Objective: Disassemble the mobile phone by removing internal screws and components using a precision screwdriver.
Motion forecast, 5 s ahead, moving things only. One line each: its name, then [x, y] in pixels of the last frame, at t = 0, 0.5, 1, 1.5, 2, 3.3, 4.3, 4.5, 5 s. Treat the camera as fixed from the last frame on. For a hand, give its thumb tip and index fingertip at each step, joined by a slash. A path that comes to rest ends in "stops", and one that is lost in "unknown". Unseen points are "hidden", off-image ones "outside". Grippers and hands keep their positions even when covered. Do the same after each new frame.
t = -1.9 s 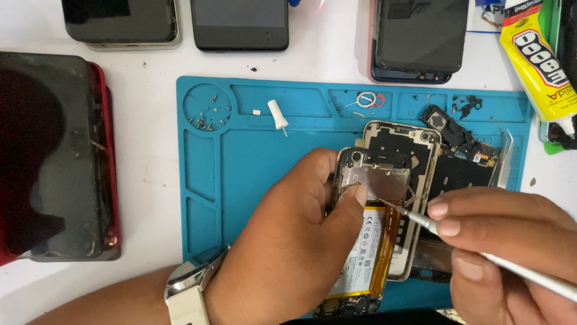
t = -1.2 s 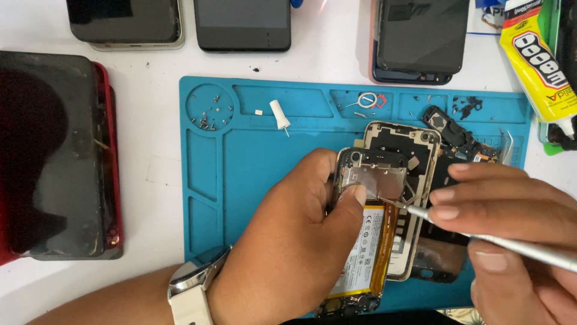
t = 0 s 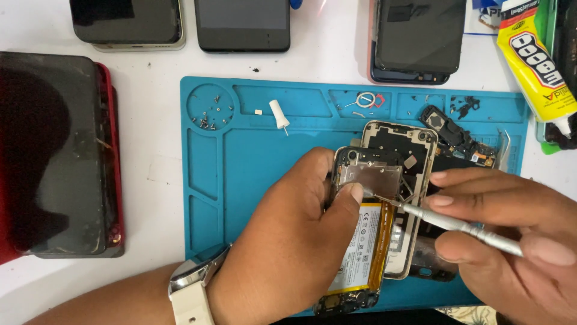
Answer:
opened phone with exposed battery: [359, 229] [359, 230] [360, 229] [360, 230] [338, 193] [386, 242] [393, 265] stops
silver precision screwdriver: [478, 233] [487, 232] [482, 229] [495, 227] [534, 169] [522, 203] [507, 214] [507, 216] [508, 233]
left hand: [356, 185]/[354, 197] [359, 184]/[358, 196] [357, 185]/[357, 195] [359, 184]/[364, 190] [318, 133]/[341, 132] [372, 194]/[385, 105] [407, 221]/[415, 243] [406, 219]/[409, 243] [402, 213]/[403, 240]
right hand: [450, 239]/[447, 197] [463, 235]/[456, 193] [439, 234]/[459, 202] [450, 227]/[424, 188] [567, 173]/[523, 149] [566, 202]/[522, 179] [553, 215]/[508, 189] [552, 216]/[506, 192] [550, 239]/[509, 210]

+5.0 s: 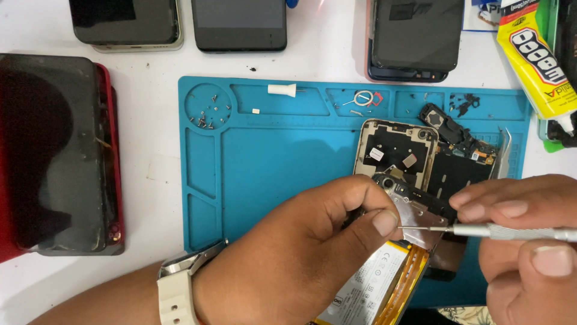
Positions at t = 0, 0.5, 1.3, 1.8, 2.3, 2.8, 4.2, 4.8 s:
opened phone with exposed battery: [386, 260] [390, 258] [399, 266] [397, 267] [397, 267] [398, 274] stops
silver precision screwdriver: [505, 232] [511, 225] [501, 229] [500, 236] [498, 236] [496, 255] [499, 241] [500, 245]
left hand: [395, 212]/[397, 238] [393, 219]/[400, 247] [399, 237]/[398, 261] [399, 238]/[390, 265] [398, 239]/[417, 253] [396, 251]/[382, 270] [395, 255]/[387, 272] [393, 255]/[379, 272]
right hand: [547, 239]/[506, 210] [552, 253]/[534, 209] [519, 264]/[491, 210] [522, 286]/[480, 218] [494, 272]/[478, 216] [475, 259]/[474, 218] [483, 239]/[473, 212] [494, 247]/[477, 211]

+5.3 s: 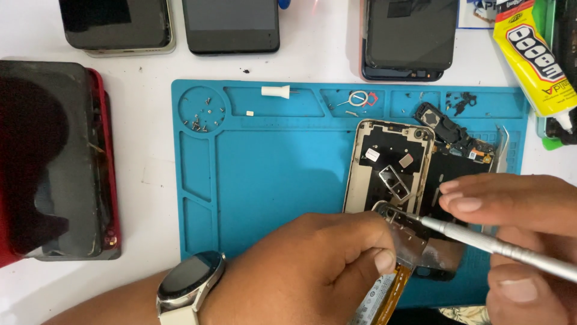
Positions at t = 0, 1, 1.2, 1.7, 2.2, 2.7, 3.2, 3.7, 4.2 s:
opened phone with exposed battery: [391, 276] [395, 274] [396, 276] [387, 276] [387, 274] [384, 269] [367, 236] [368, 239] [368, 241]
silver precision screwdriver: [496, 246] [502, 240] [511, 235] [505, 270] [504, 270] [503, 269] [521, 210] [515, 191] [514, 193]
left hand: [385, 255]/[375, 272] [387, 256]/[388, 267] [396, 239]/[402, 261] [389, 231]/[400, 256] [391, 232]/[403, 253] [386, 216]/[401, 243] [355, 194]/[368, 109] [359, 196]/[368, 134] [365, 196]/[384, 156]
right hand: [503, 250]/[468, 205] [491, 256]/[470, 207] [529, 259]/[486, 213] [520, 286]/[478, 231] [513, 283]/[476, 230] [521, 282]/[478, 231] [540, 238]/[529, 192] [517, 214]/[508, 187] [513, 206]/[503, 172]

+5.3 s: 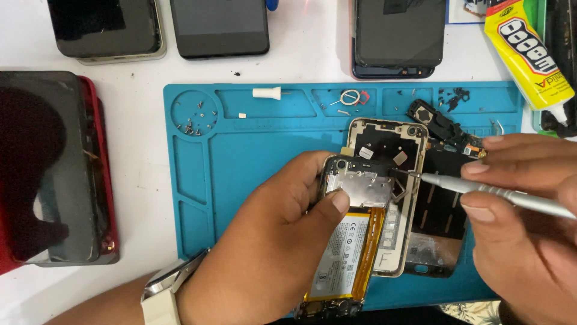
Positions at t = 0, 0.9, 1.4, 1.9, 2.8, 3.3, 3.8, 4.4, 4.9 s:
opened phone with exposed battery: [347, 238] [348, 234] [350, 235] [351, 236] [350, 236] [342, 231] [315, 201] [355, 221] [377, 240]
silver precision screwdriver: [491, 191] [492, 183] [495, 164] [497, 171] [498, 162] [523, 164] [482, 152] [514, 166] [478, 177]
left hand: [347, 192]/[372, 170] [355, 184]/[374, 173] [350, 189]/[370, 171] [352, 188]/[373, 173] [351, 189]/[375, 172] [335, 178]/[352, 157] [294, 141]/[299, 128] [348, 195]/[352, 126] [377, 226]/[387, 168]
right hand: [477, 188]/[483, 164] [464, 176]/[471, 168] [483, 167]/[453, 141] [465, 170]/[507, 140] [462, 180]/[484, 122] [521, 161]/[487, 140] [453, 161]/[524, 103] [553, 166]/[508, 150] [477, 172]/[440, 167]

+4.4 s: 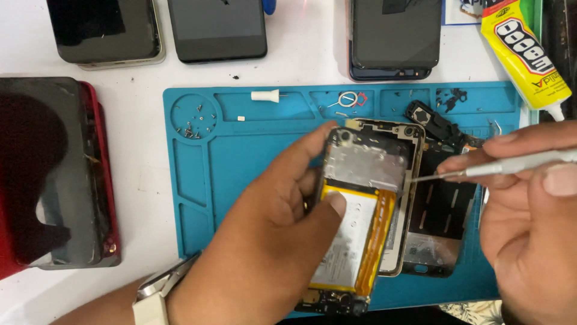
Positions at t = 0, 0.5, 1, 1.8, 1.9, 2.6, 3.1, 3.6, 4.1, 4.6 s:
opened phone with exposed battery: [352, 221] [373, 240] [371, 239] stops
silver precision screwdriver: [509, 165] [473, 176] [470, 169] [468, 167] [468, 167] [469, 238] [462, 242] [466, 242] stops
left hand: [344, 195]/[348, 127] [373, 226]/[384, 168] [376, 226]/[398, 170] [374, 222]/[395, 169] [374, 221]/[396, 169] [373, 227]/[403, 185] [372, 225]/[406, 177] [370, 228]/[404, 176] [363, 228]/[392, 175] [360, 228]/[401, 205]
right hand: [547, 165]/[503, 149] [471, 171]/[436, 166] [470, 166]/[431, 161] [462, 167]/[428, 158] [460, 166]/[426, 159] [440, 235]/[422, 200] [450, 250]/[445, 210] [472, 251]/[436, 203] [463, 257]/[439, 212] [460, 247]/[483, 185]

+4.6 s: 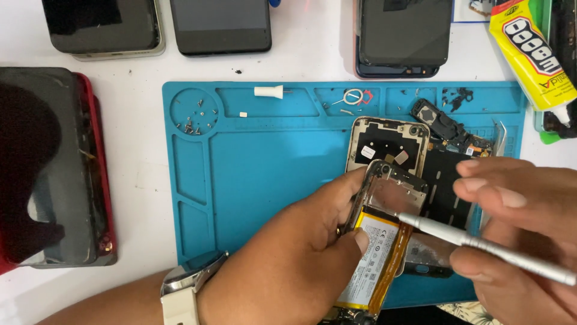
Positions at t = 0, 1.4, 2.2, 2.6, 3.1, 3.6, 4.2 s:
opened phone with exposed battery: [375, 242] [372, 246] [373, 246] [331, 196] [313, 169] [316, 174] [364, 235]
silver precision screwdriver: [478, 244] [473, 253] [525, 209] [519, 184] [499, 180] [508, 191] [514, 208]
left hand: [368, 231]/[411, 208] [364, 234]/[408, 207] [371, 225]/[400, 181] [330, 156]/[333, 133] [305, 137]/[319, 118] [306, 140]/[328, 132] [362, 192]/[392, 188]
right hand: [468, 251]/[495, 189] [508, 265]/[426, 220] [565, 220]/[514, 186] [541, 198]/[497, 163] [460, 189]/[494, 129] [497, 190]/[453, 181] [552, 193]/[497, 187]

